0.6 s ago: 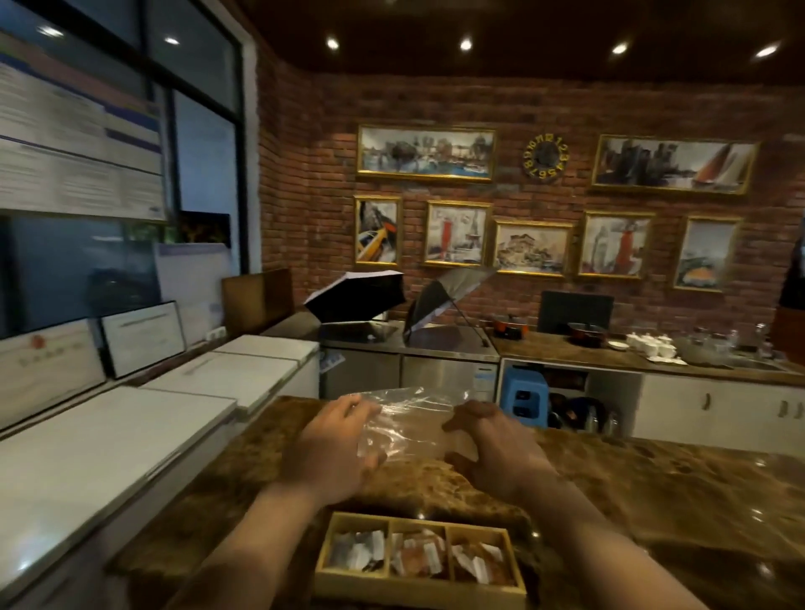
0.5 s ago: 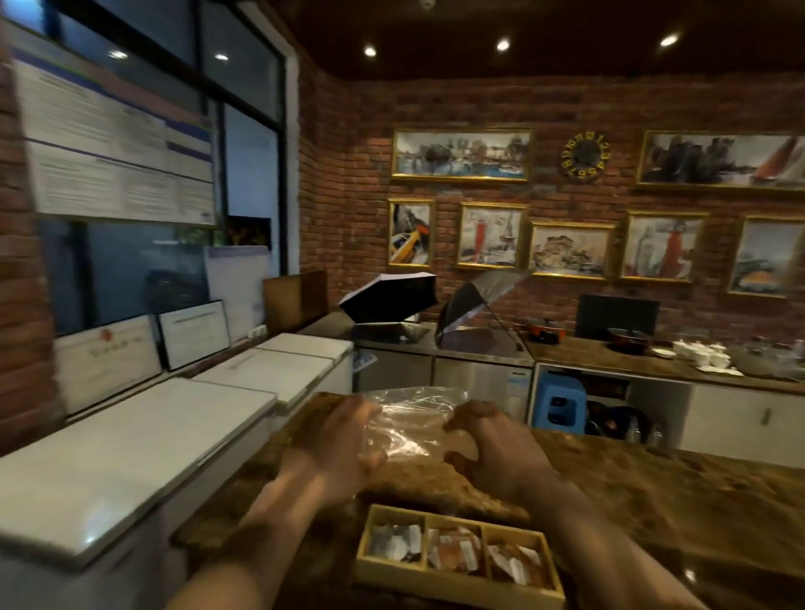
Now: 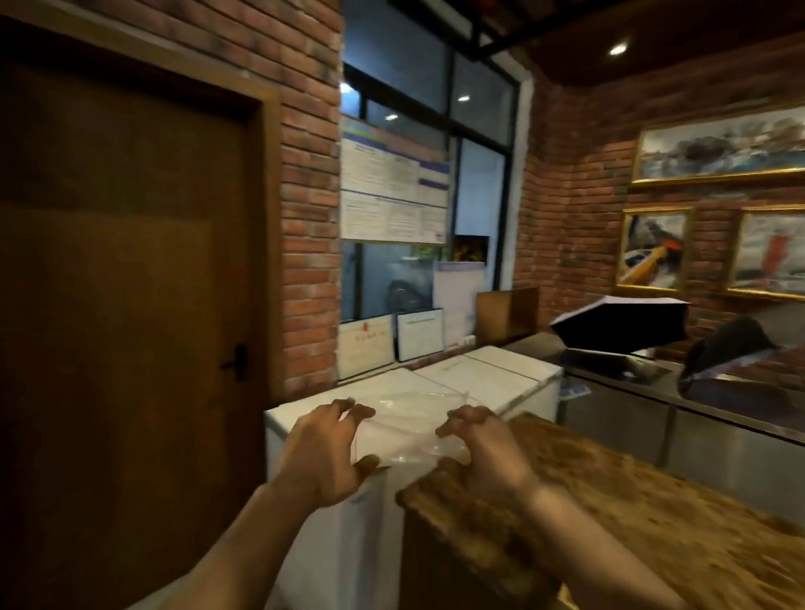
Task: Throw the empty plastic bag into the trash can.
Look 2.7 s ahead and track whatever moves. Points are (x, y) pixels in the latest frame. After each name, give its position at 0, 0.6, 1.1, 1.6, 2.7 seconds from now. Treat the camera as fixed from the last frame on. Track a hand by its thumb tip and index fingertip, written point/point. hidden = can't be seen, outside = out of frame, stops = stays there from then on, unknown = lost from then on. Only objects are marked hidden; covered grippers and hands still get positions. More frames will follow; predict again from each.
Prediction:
clear empty plastic bag: (407, 426) (220, 478) (141, 507) (116, 574) outside
left hand: (384, 455)/(374, 408) (188, 529)/(165, 461) (104, 570)/(78, 497) outside/(51, 571) outside
right hand: (437, 457)/(432, 427) (262, 497)/(261, 470) (196, 518)/(188, 484) (170, 578)/(168, 545) outside

